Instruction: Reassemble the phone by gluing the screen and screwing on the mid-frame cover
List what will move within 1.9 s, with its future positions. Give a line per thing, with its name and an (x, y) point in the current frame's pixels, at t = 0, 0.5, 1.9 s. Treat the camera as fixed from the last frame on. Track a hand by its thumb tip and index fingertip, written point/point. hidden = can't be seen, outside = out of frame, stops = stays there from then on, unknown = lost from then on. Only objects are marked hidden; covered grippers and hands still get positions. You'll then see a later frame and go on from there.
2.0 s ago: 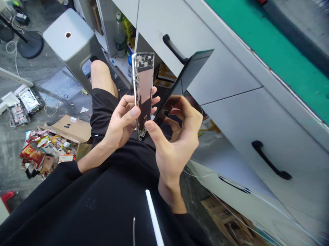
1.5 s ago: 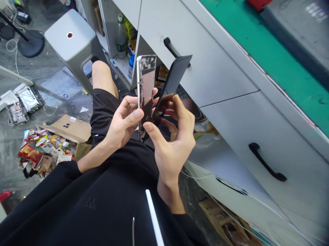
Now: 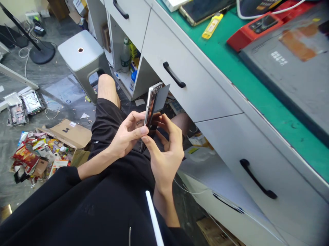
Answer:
black phone screen panel: (158, 107) (155, 111) (156, 115)
left hand: (149, 127)/(142, 123) (148, 129)/(141, 123) (149, 136)/(145, 125)

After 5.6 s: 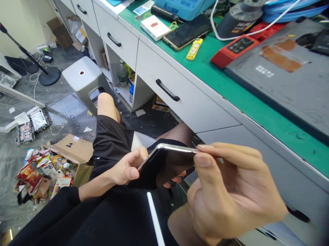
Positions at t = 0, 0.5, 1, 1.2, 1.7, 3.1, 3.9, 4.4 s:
silver phone mid-frame with exposed components: (160, 163) (161, 159) (167, 166) (168, 167) (171, 169) (173, 161) (172, 165) (172, 167)
black phone screen panel: (162, 167) (162, 164) (168, 168) (169, 170) (171, 172) (174, 165) hidden hidden
right hand: (193, 147)/(200, 148) (193, 145)/(193, 142) (175, 155)/(187, 148) (180, 156)/(188, 154) (188, 158)/(190, 161) (181, 152)/(189, 153) (190, 159)/(195, 157) (195, 161)/(197, 160)

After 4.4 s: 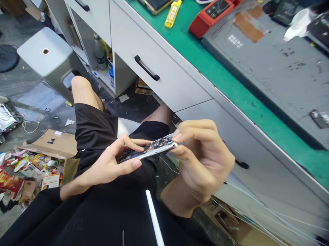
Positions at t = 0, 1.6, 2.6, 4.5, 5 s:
silver phone mid-frame with exposed components: (150, 150) (145, 148) (148, 152) (150, 147) (152, 140)
black phone screen panel: hidden (144, 153) (148, 157) (149, 151) (154, 141)
left hand: (141, 163)/(141, 154) (117, 156)/(134, 144) (118, 159)/(140, 145) (115, 151)/(139, 144) (139, 167)/(136, 152)
right hand: (170, 141)/(172, 139) (175, 147)/(193, 134) (178, 145)/(191, 145) (172, 153)/(188, 127) (161, 152)/(179, 132)

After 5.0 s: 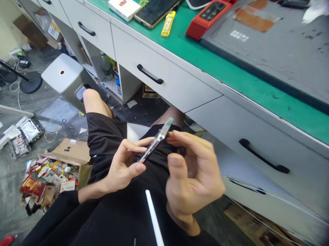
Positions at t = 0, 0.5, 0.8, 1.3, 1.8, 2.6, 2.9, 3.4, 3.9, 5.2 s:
silver phone mid-frame with exposed components: (156, 141) (148, 138) (146, 136) (143, 134) (145, 142) (157, 152) (161, 159) (160, 158) (161, 158) (143, 150)
black phone screen panel: (158, 142) hidden hidden hidden hidden (156, 148) (162, 154) (161, 154) (160, 154) (143, 145)
left hand: (145, 167)/(142, 154) (149, 163)/(140, 147) (144, 152)/(138, 147) (148, 150)/(138, 137) (137, 145)/(136, 141) (140, 149)/(145, 148) (135, 149)/(146, 148) (129, 147)/(143, 145) (130, 147)/(143, 145) (140, 156)/(133, 138)
right hand: (165, 151)/(179, 131) (158, 152)/(178, 137) (167, 144)/(172, 138) (170, 131)/(166, 133) (170, 133)/(167, 135) (180, 150)/(176, 148) (188, 167)/(188, 149) (176, 164)/(177, 161) (180, 163)/(180, 160) (162, 155)/(162, 158)

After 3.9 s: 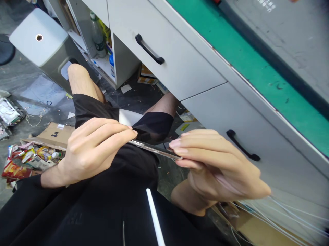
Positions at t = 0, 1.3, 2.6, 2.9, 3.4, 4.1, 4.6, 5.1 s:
silver phone mid-frame with exposed components: (153, 150) (134, 141) (127, 149) (129, 150) (131, 147) (139, 133) (139, 134) (143, 133)
black phone screen panel: (153, 145) (134, 134) (127, 147) (129, 147) (133, 143) hidden hidden hidden
left hand: (119, 135)/(134, 134) (130, 147)/(123, 125) (113, 141)/(114, 132) (113, 138)/(116, 132) (116, 128)/(122, 130) (120, 124)/(128, 126) (126, 129)/(131, 121) (129, 131)/(122, 113)
right hand: (174, 155)/(175, 152) (156, 146)/(157, 151) (156, 160)/(148, 172) (152, 162)/(147, 168) (158, 159)/(162, 146) (152, 136)/(148, 132) (152, 127)/(146, 129) (173, 128)/(168, 129)

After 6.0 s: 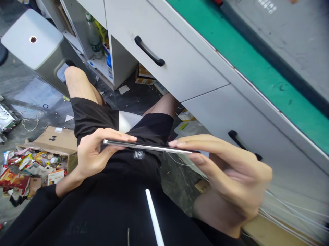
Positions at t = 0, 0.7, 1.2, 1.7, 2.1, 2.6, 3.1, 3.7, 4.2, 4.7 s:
silver phone mid-frame with exposed components: (149, 148) (139, 157) (134, 156) (136, 162) (133, 174) (139, 178) (147, 172) (154, 187) (158, 178) (180, 161)
black phone screen panel: (149, 145) (142, 150) (136, 151) (138, 158) (140, 159) (143, 161) (148, 163) (151, 178) (154, 167) (176, 151)
left hand: (125, 146)/(127, 140) (122, 159)/(128, 148) (127, 152)/(137, 154) (128, 158)/(138, 159) (132, 166)/(142, 164) (134, 166)/(143, 164) (149, 195)/(138, 174) (167, 205)/(129, 179) (169, 197)/(128, 173) (191, 195)/(158, 153)
right hand: (182, 153)/(178, 148) (163, 155)/(161, 162) (155, 154)/(145, 157) (154, 158)/(151, 161) (144, 166)/(139, 174) (143, 167)/(137, 174) (174, 182)/(167, 176) unknown

